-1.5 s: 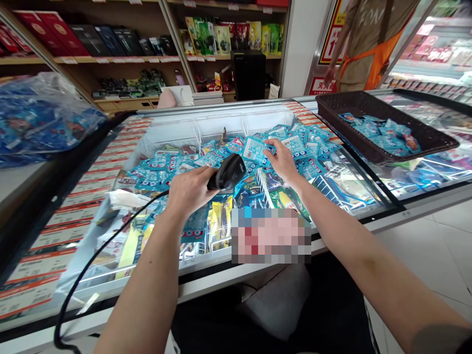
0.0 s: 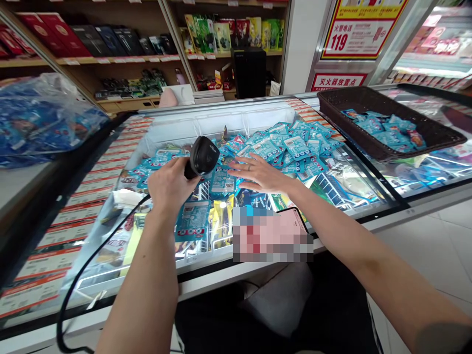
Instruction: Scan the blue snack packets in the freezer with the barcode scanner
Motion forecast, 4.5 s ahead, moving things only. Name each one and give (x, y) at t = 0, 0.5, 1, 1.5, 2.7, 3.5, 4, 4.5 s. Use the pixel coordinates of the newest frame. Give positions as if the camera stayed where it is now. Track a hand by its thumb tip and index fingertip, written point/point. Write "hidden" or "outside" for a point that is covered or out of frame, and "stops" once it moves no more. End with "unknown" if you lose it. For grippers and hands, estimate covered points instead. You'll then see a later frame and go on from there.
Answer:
black corded barcode scanner: (201, 158) (202, 159) (206, 159) (218, 165) (227, 173) (224, 170) (217, 165) (208, 161)
blue snack packet: (222, 183) (233, 183) (242, 168) (252, 153) (256, 150) (255, 150) (259, 160) (253, 157)
left hand: (200, 174)/(192, 163) (200, 174)/(192, 163) (202, 176)/(195, 165) (210, 179)/(207, 169) (215, 185)/(216, 174) (212, 183)/(213, 170) (210, 179)/(206, 170) (202, 176)/(198, 165)
right hand: (241, 186)/(229, 177) (243, 184)/(235, 174) (243, 173)/(243, 161) (255, 150)/(256, 148) (260, 148)/(260, 148) (260, 147)/(259, 142) (262, 153)/(262, 147) (263, 163)/(254, 156)

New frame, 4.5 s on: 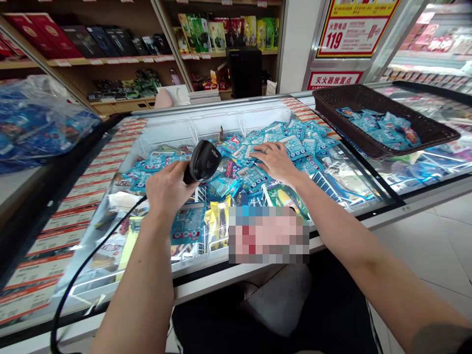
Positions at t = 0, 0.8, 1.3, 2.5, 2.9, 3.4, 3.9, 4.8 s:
black corded barcode scanner: (202, 162) (182, 154) (167, 157) (175, 159) (176, 160) (179, 160) (202, 170) (213, 175)
blue snack packet: hidden hidden (200, 163) (200, 163) (207, 168) (216, 150) (241, 147) (246, 148)
left hand: (196, 178)/(192, 167) (183, 172)/(174, 162) (171, 175)/(159, 166) (172, 177)/(165, 168) (175, 178)/(167, 169) (176, 177)/(168, 166) (190, 183)/(190, 170) (200, 188)/(203, 174)
right hand: (258, 163)/(249, 157) (249, 171)/(245, 159) (229, 174)/(218, 163) (222, 169)/(211, 157) (220, 176)/(216, 158) (231, 152)/(231, 148) (253, 148)/(253, 141) (255, 148)/(255, 141)

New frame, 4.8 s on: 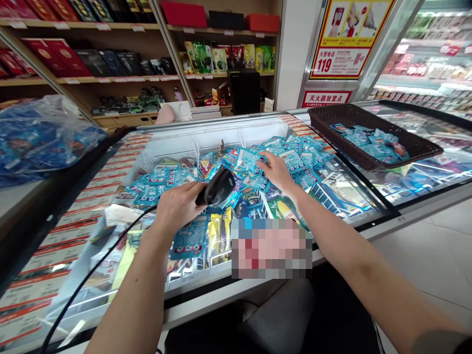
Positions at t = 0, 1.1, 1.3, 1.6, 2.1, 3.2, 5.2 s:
black corded barcode scanner: (218, 188) (215, 185) (212, 182) (206, 178) (201, 175) (203, 175) (220, 185)
blue snack packet: (217, 190) (217, 190) (217, 190) (217, 190) (225, 197) (247, 162) hidden
left hand: (205, 201)/(207, 188) (205, 198)/(204, 186) (202, 195)/(201, 184) (200, 193)/(196, 182) (197, 190)/(190, 178) (199, 191)/(193, 181) (208, 198)/(209, 185)
right hand: (257, 162)/(257, 156) (259, 163)/(257, 154) (261, 164)/(260, 156) (246, 178)/(239, 172) (234, 198)/(235, 195) (247, 166)/(249, 157) unknown

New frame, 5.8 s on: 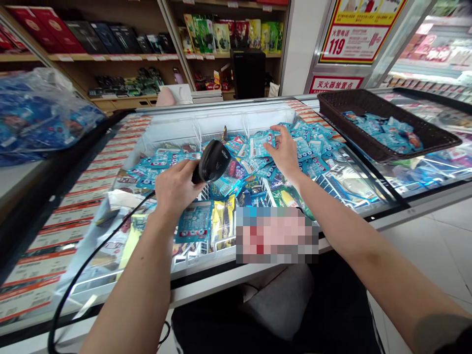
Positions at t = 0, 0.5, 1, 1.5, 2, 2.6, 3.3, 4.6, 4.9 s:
black corded barcode scanner: (212, 163) (205, 161) (198, 160) (173, 166) (165, 165) (167, 166) (214, 154) (223, 163) (227, 163)
blue snack packet: (194, 221) (194, 221) (194, 221) (194, 221) (193, 226) (229, 168) (257, 146) (258, 140) (257, 141)
left hand: (203, 179)/(200, 166) (199, 178)/(194, 166) (192, 176)/(187, 165) (170, 183)/(162, 170) (163, 183)/(155, 171) (163, 184)/(155, 172) (205, 169)/(202, 159) (212, 177)/(212, 165) (216, 177)/(215, 166)
right hand: (264, 142)/(271, 129) (254, 159)/(255, 152) (246, 162)/(243, 158) (217, 192)/(217, 194) (194, 223)/(201, 206) (230, 171)/(233, 158) (262, 146)/(264, 132) (266, 144)/(266, 127) (265, 145)/(265, 128)

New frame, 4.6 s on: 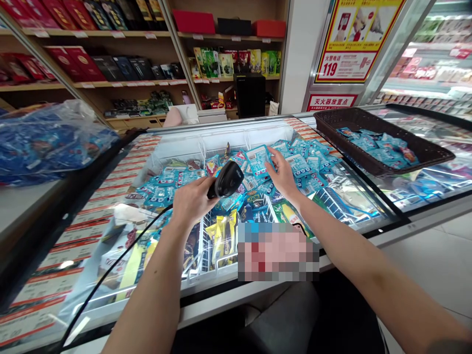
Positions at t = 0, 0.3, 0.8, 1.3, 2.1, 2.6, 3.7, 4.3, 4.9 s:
black corded barcode scanner: (226, 181) (230, 181) (230, 180) (219, 176) (183, 181) (179, 180) (175, 179) (185, 179) (223, 174)
blue snack packet: (259, 159) (258, 160) (258, 161) (271, 163) (250, 170) hidden hidden hidden hidden
blue snack packet: hidden hidden hidden hidden (194, 197) (194, 197) (202, 189) (251, 164) (262, 162)
left hand: (217, 194)/(216, 182) (220, 195)/(220, 184) (220, 195)/(219, 186) (212, 190)/(208, 181) (179, 196)/(173, 187) (175, 197)/(168, 188) (172, 196)/(164, 189) (180, 196)/(174, 186) (216, 188)/(211, 179)
right hand: (266, 163)/(266, 148) (266, 163)/(266, 148) (266, 164)/(265, 148) (278, 161)/(275, 153) (256, 176)/(252, 170) (221, 193)/(219, 185) (211, 187)/(213, 180) (259, 157)/(256, 154) (266, 170)/(272, 151)

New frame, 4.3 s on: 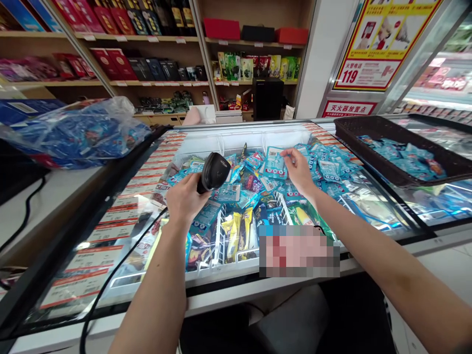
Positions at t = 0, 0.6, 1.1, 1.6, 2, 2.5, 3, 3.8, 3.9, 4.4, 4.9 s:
black corded barcode scanner: (214, 172) (248, 170) (256, 175) (260, 176) (249, 172) (223, 167) (210, 172) (217, 176) stops
blue snack packet: (275, 163) (284, 163) (283, 161) (282, 162) (290, 161) (273, 170) (273, 170) hidden hidden hidden hidden
blue snack packet: hidden hidden hidden hidden hidden (229, 193) (229, 193) (229, 193) (229, 193) (228, 193) (250, 173)
left hand: (209, 188)/(203, 178) (242, 183)/(238, 174) (248, 188)/(245, 179) (252, 188)/(248, 181) (244, 186)/(239, 177) (219, 182)/(212, 173) (206, 188)/(199, 179) (212, 191)/(207, 183) (212, 192)/(207, 183) (209, 190)/(204, 182) (215, 192)/(209, 183)
right hand: (285, 157)/(281, 154) (289, 170)/(295, 153) (292, 167)/(293, 150) (291, 167)/(292, 151) (297, 165)/(296, 152) (278, 181)/(279, 168) (285, 169)/(285, 170) (273, 169)/(276, 166) (271, 170)/(273, 167) (231, 203)/(238, 184) (253, 176)/(256, 164)

